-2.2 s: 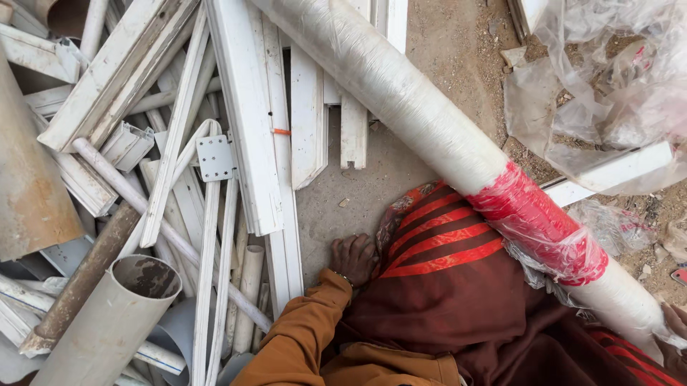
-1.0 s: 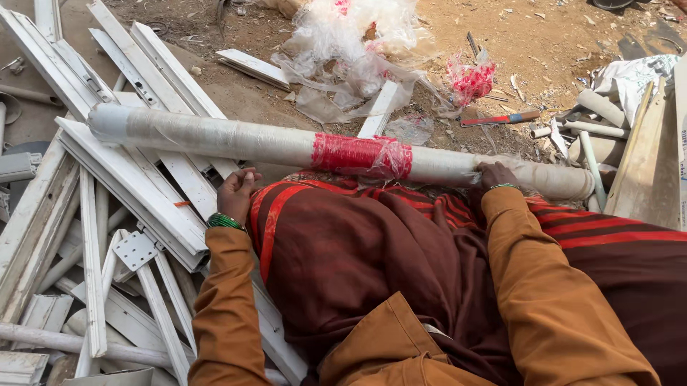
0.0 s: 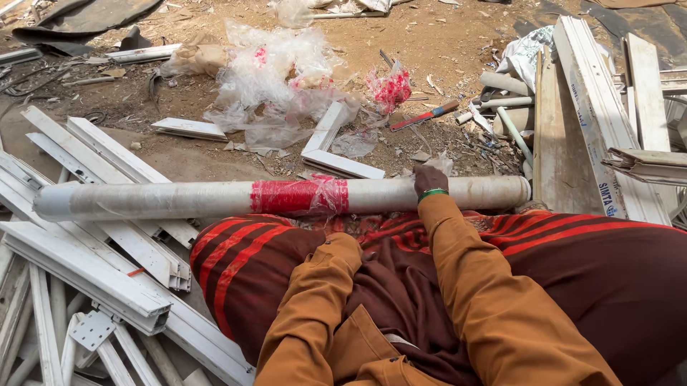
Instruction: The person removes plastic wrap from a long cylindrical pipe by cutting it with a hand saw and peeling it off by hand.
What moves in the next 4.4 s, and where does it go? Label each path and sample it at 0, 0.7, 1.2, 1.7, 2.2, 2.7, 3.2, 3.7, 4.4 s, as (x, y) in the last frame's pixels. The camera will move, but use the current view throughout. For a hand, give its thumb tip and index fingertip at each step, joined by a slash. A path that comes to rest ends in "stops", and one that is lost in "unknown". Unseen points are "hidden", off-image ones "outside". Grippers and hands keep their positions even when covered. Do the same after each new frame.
long white pipe with red band: (288, 197) (287, 193) (292, 190) (282, 181) (284, 167) (258, 164) (250, 185) (250, 173) (246, 175)
clear plastic wrap strip: (436, 167) (412, 156) (413, 148) (419, 143) (419, 128) (381, 143) hidden hidden (381, 145)
L-shaped white frame piece: (322, 144) (322, 144) (322, 144) (322, 144) (322, 144) (322, 144) (322, 144) (326, 118) (322, 128)
left hand: (375, 242)/(374, 226) (377, 246)/(385, 236) (366, 259)/(365, 255) (353, 185)/(352, 176) (310, 182)/(320, 159) (330, 182)/(326, 148) (331, 199)/(329, 159) (319, 182)/(341, 153) (315, 183)/(330, 146)
right hand: (421, 174)/(418, 174) (426, 149)/(424, 147) (425, 144)/(425, 139) (420, 144)/(426, 145) (419, 127)/(421, 129) (386, 141)/(389, 136) (369, 143)/(364, 119) (342, 162)/(347, 145) (362, 149)/(373, 150)

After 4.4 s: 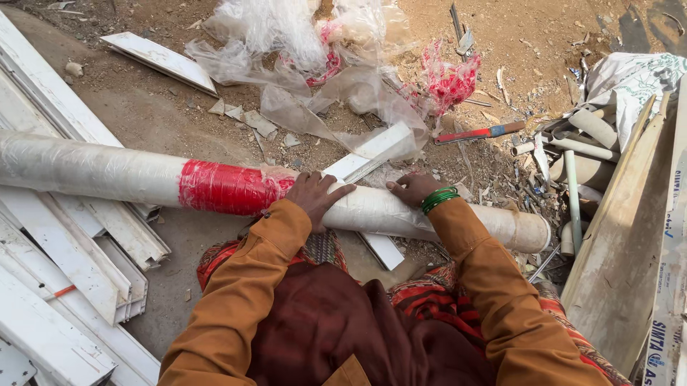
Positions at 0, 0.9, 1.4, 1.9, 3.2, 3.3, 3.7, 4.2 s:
long white pipe with red band: (231, 188) (236, 180) (259, 186) (244, 210) (228, 175) (232, 173) (225, 186) (228, 193)
clear plastic wrap strip: (413, 184) (455, 209) (489, 235) (461, 246) (494, 229) (495, 230) (504, 273) (494, 263)
left hand: (321, 225)/(354, 186) (347, 224)/(346, 181) (362, 249)/(366, 224) (359, 241)/(370, 206) (359, 222)/(352, 190) (365, 220)/(356, 185) (381, 218)/(362, 187) (387, 222)/(369, 200)
right hand: (389, 186)/(400, 184) (412, 218)/(412, 213) (472, 232)/(475, 227) (504, 234)/(495, 225) (572, 217)/(565, 205) (556, 223)/(551, 212) (546, 271)/(550, 258) (524, 301)/(518, 187)

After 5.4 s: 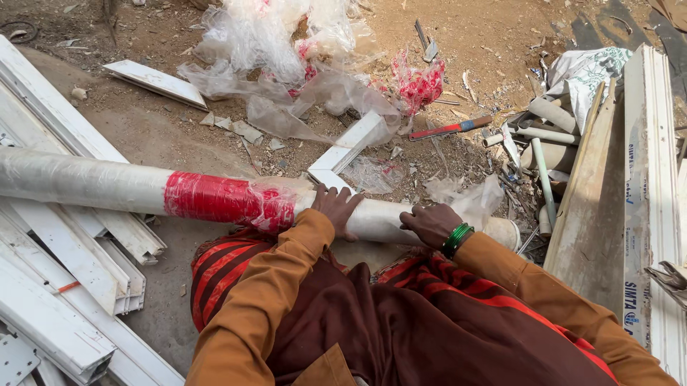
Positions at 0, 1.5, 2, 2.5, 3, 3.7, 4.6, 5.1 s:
long white pipe with red band: (223, 200) (206, 178) (208, 181) (204, 182) (202, 189) (198, 186) (208, 190) (211, 199)
clear plastic wrap strip: (467, 200) (458, 213) (441, 199) (420, 179) (403, 177) (427, 181) (410, 175) (366, 163)
left hand: (355, 243)/(363, 194) (361, 211)/(373, 198) (381, 209)/(385, 200) (375, 199)/(376, 192) (377, 240)/(379, 228) (401, 212)/(412, 194) (389, 216)/(387, 215) (333, 181)/(335, 186)
right hand: (408, 225)/(409, 218) (430, 267)/(426, 257) (436, 200)/(448, 165) (416, 215)/(425, 198) (408, 200)/(406, 196) (435, 209)/(435, 200) (435, 218)/(436, 203) (436, 206)/(436, 196)

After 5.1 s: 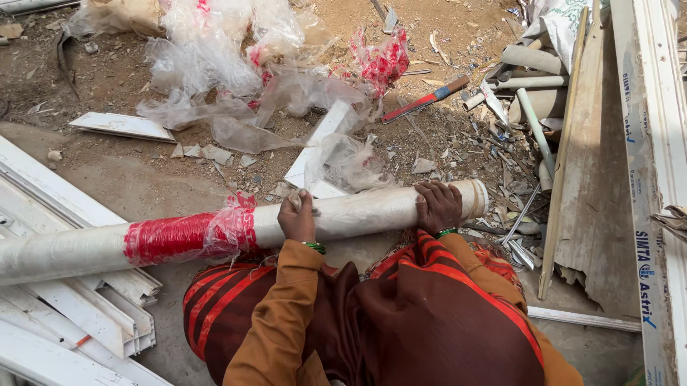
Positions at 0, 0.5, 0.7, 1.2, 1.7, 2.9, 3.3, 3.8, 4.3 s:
long white pipe with red band: (185, 236) (183, 216) (173, 221) (181, 217) (199, 214) (199, 213) (187, 227) (173, 214) (177, 220)
clear plastic wrap strip: (335, 166) (348, 146) (310, 154) (327, 152) (359, 160) (359, 171) (367, 173) (362, 158) (377, 157)
hand saw with red blade: (426, 100) (426, 100) (426, 100) (426, 100) (426, 100) (426, 100) (426, 100) (419, 94) (466, 131)
left hand: (307, 190)/(310, 194) (340, 179)/(323, 150) (285, 153)/(245, 117) (276, 136)/(257, 111) (314, 193)/(306, 190) (379, 215)/(364, 195) (380, 191)/(375, 205) (376, 191)/(370, 203) (381, 191)/(366, 186)
right hand: (418, 194)/(417, 183) (356, 221)/(366, 178) (353, 225)/(358, 191) (358, 216)/(356, 204) (376, 225)/(378, 219) (366, 207)/(360, 196) (409, 153)/(406, 133) (411, 102)/(410, 101) (461, 143)/(453, 135)

